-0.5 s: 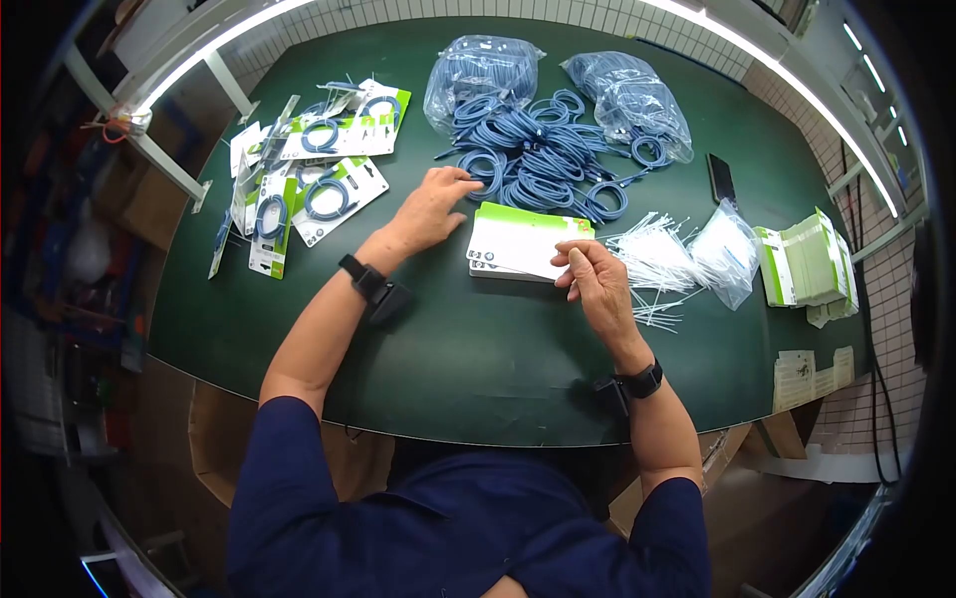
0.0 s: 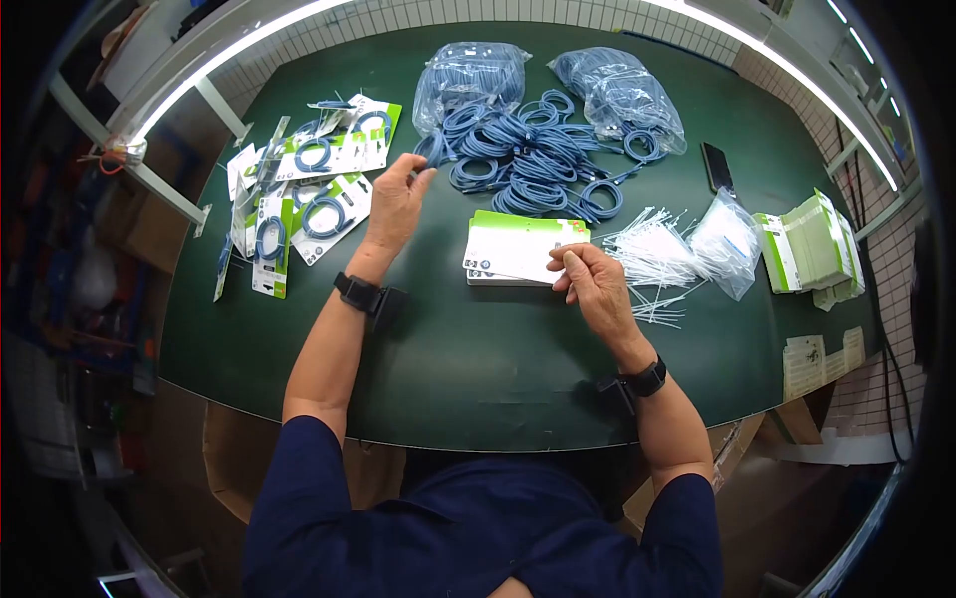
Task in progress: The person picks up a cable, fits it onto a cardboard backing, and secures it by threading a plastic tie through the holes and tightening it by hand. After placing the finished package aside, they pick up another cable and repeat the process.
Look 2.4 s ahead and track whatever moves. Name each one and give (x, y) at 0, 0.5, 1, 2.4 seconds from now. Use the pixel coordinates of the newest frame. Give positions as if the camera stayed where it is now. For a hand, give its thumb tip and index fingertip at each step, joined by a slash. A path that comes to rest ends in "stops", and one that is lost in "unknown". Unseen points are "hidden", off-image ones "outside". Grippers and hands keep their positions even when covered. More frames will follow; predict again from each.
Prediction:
coiled blue cable: (430, 151) (558, 282) (546, 274) (538, 259)
left hand: (435, 187)/(434, 173) (515, 296)/(521, 292) (510, 284)/(511, 283) (489, 224)/(529, 266)
right hand: (568, 254)/(551, 256) (600, 247)/(566, 237) (572, 271)/(558, 238) (556, 265)/(541, 272)

